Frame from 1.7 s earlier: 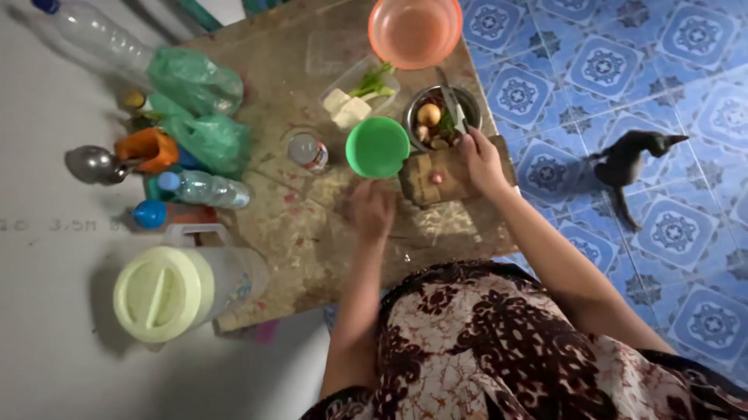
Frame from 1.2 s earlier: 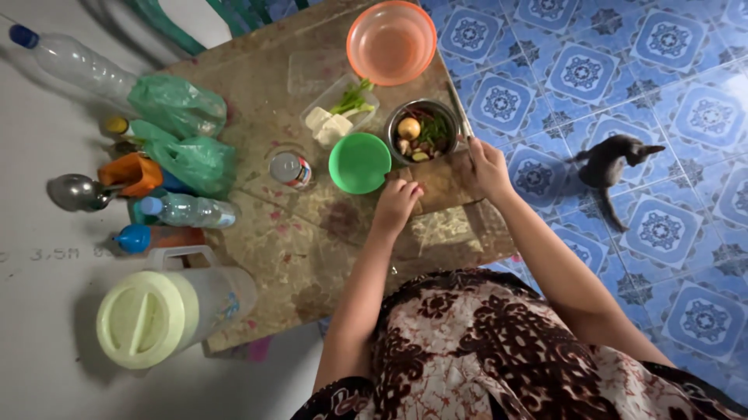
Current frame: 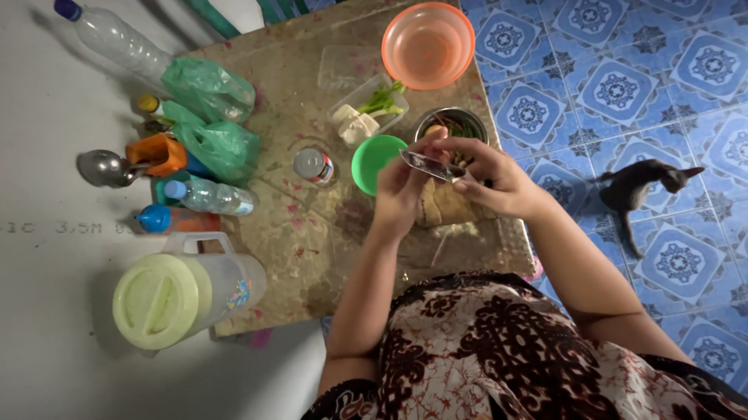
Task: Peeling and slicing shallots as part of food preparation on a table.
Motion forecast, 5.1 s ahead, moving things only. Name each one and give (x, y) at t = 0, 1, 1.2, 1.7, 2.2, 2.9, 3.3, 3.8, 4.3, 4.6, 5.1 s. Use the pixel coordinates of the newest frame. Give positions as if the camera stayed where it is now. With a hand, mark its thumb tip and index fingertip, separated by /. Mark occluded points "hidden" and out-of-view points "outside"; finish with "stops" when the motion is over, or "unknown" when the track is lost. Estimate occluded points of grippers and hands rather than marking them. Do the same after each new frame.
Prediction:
kitchen knife: (442, 171) (441, 174) (440, 172) (431, 159) (441, 164) (403, 141) (347, 200) (317, 220) (310, 225) (310, 224) (330, 211)
round purple shallot: (430, 149) (448, 160) (445, 159) (442, 153) (447, 162) (388, 184) (325, 202) (301, 212) (294, 213) (297, 210) (304, 211)
left hand: (428, 163)/(435, 136) (440, 170)/(449, 149) (436, 168)/(444, 145) (432, 165)/(440, 138) (440, 175)/(446, 142) (379, 190)/(380, 168) (326, 210)/(318, 192) (306, 221)/(290, 206) stops
right hand: (459, 186)/(443, 142) (458, 194)/(455, 164) (459, 191)/(452, 159) (449, 180)/(448, 149) (455, 181)/(464, 160) (425, 150)/(415, 150) (354, 196)/(350, 194) (327, 221)/(311, 195) (325, 235)/(304, 208) (326, 235)/(305, 208) (335, 216)/(315, 195)

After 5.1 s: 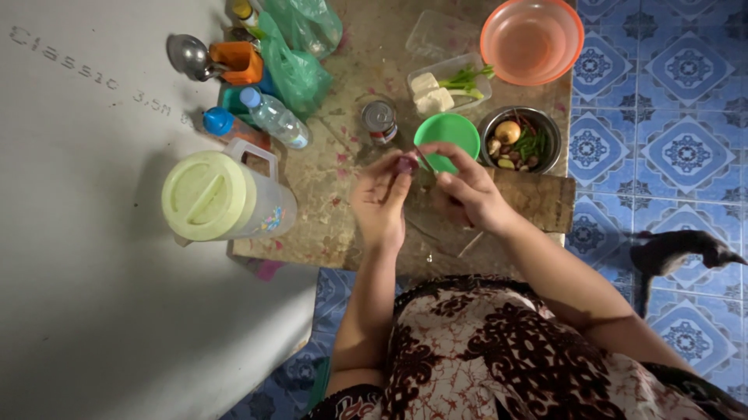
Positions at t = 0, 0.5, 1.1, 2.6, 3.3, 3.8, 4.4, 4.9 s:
kitchen knife: (434, 171) (423, 184) (444, 154) (423, 180) (440, 150) (454, 123) (453, 121) (482, 114)
round purple shallot: (407, 163) (407, 164) (419, 159) (408, 154) (412, 150) (420, 148) (423, 148) (417, 136)
left hand: (404, 175)/(394, 154) (404, 175)/(399, 154) (417, 168)/(410, 143) (405, 169)/(396, 151) (413, 158)/(405, 139) (416, 158)/(410, 138) (419, 154)/(412, 130) (417, 138)/(419, 124)
right hand: (439, 177)/(423, 151) (433, 198)/(424, 162) (463, 167)/(443, 150) (433, 186)/(424, 146) (449, 162)/(434, 148) (439, 144)/(437, 134) (446, 135)/(434, 135) (480, 124)/(465, 132)

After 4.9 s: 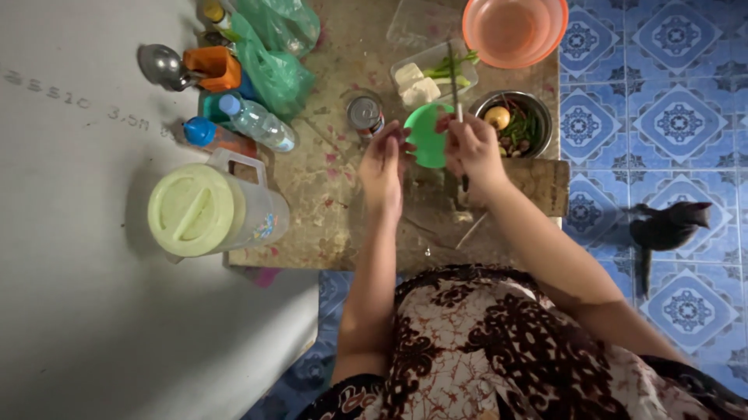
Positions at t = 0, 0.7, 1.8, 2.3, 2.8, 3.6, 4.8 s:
kitchen knife: (457, 110) (501, 117) (480, 119) (452, 137) (545, 146) (603, 181) (571, 135)
round purple shallot: (396, 135) (473, 128) (460, 142) (428, 147) stops
reddish-purple shallot: hidden hidden hidden hidden hidden (525, 160) (537, 142)
left hand: (394, 139)/(396, 125) (481, 134)/(479, 114) (430, 141)/(426, 134) (415, 199)/(411, 197) (431, 178)/(428, 172) (529, 164)/(534, 156) (543, 152)/(548, 133)
right hand: (456, 121)/(442, 130) (489, 127)/(483, 129) (464, 137)/(460, 141) (440, 141)/(441, 142) (532, 135)/(549, 123) (592, 181)/(610, 170) (556, 147)/(546, 149)

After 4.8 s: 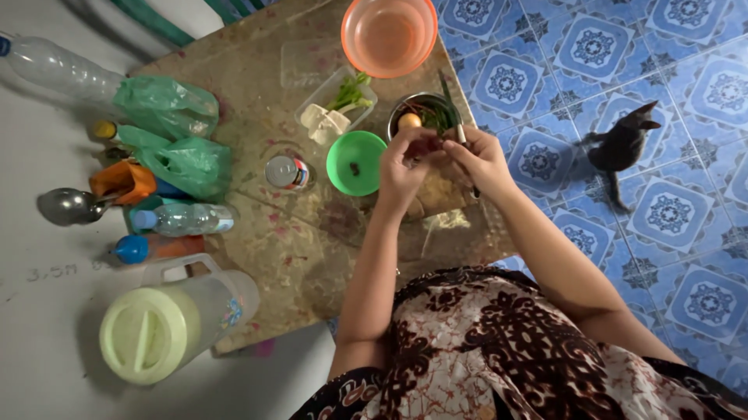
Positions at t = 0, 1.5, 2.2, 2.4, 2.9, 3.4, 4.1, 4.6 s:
kitchen knife: (458, 126) (464, 154) (427, 171) (424, 173) (426, 176) (429, 177) (413, 174) (393, 155)
reddish-purple shallot: (430, 145) (417, 149) (416, 161) (415, 161) (417, 162) (422, 163) (405, 160) (385, 151)
small shallot clove: (442, 145) (463, 179) hidden hidden hidden hidden hidden hidden
left hand: (439, 152)/(434, 135) (419, 159)/(408, 139) (420, 170)/(414, 163) (417, 171)/(409, 161) (420, 175)/(411, 165) (424, 180)/(411, 165) (392, 168)/(390, 152) (388, 160)/(374, 140)
right hand: (449, 143)/(443, 147) (472, 155)/(466, 139) (438, 183)/(432, 153) (439, 187)/(434, 161) (437, 189)/(436, 166) (440, 193)/(436, 163) (419, 179)/(417, 170) (411, 160)/(408, 168)

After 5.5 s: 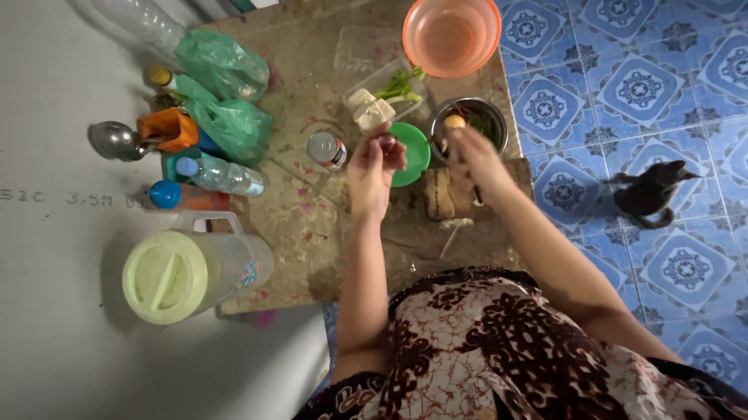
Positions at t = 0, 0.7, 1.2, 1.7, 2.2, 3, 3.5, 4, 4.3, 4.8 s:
kitchen knife: (463, 157) (399, 209) (437, 149) (425, 170) (430, 172) (439, 156) (422, 162) (435, 150) (435, 150) (471, 124)
reddish-purple shallot: (386, 141) (381, 144) (379, 146) (406, 154) (411, 154) (411, 154) (410, 148) (409, 152) (414, 142) (399, 154)
left hand: (374, 142)/(386, 126) (374, 150)/(378, 129) (376, 153)/(374, 136) (406, 168)/(399, 144) (412, 168)/(405, 145) (409, 164)/(408, 142) (411, 164)/(403, 143) (405, 159)/(412, 138) (402, 150)/(404, 127) (393, 166)/(402, 138)
right hand: (457, 134)/(449, 130) (397, 220)/(405, 202) (422, 170)/(424, 141) (434, 184)/(426, 148) (441, 184)/(431, 144) (460, 162)/(435, 151) (432, 178)/(426, 145) (459, 149)/(434, 153) (457, 149)/(437, 146) (489, 127)/(457, 137)

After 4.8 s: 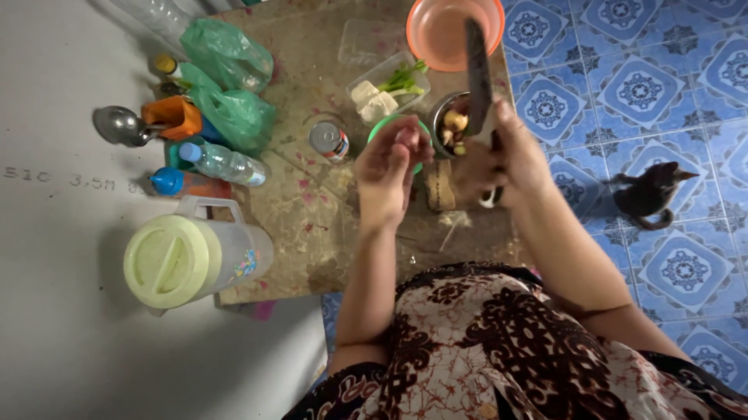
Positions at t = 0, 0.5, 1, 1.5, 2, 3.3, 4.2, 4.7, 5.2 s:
kitchen knife: (482, 107) (423, 167) (372, 193) (380, 196) (384, 189) (405, 173) (382, 210) (406, 200) (400, 204)
reddish-purple shallot: (409, 136) (373, 156) (365, 178) (366, 181) (368, 189) (376, 199) (369, 197) (382, 199) (383, 195)
left hand: (403, 148)/(412, 121) (369, 163)/(360, 146) (361, 187)/(356, 172) (367, 189)/(357, 174) (374, 192)/(367, 180) (377, 206)/(362, 182) (373, 204)/(359, 189) (386, 204)/(370, 189) (385, 203)/(377, 190)
right hand: (500, 110)/(467, 121) (422, 160)/(416, 152) (382, 206)/(369, 165) (386, 211)/(380, 181) (394, 203)/(384, 171) (420, 176)/(416, 178) (394, 221)/(386, 190) (423, 202)/(405, 172) (410, 218)/(405, 187)

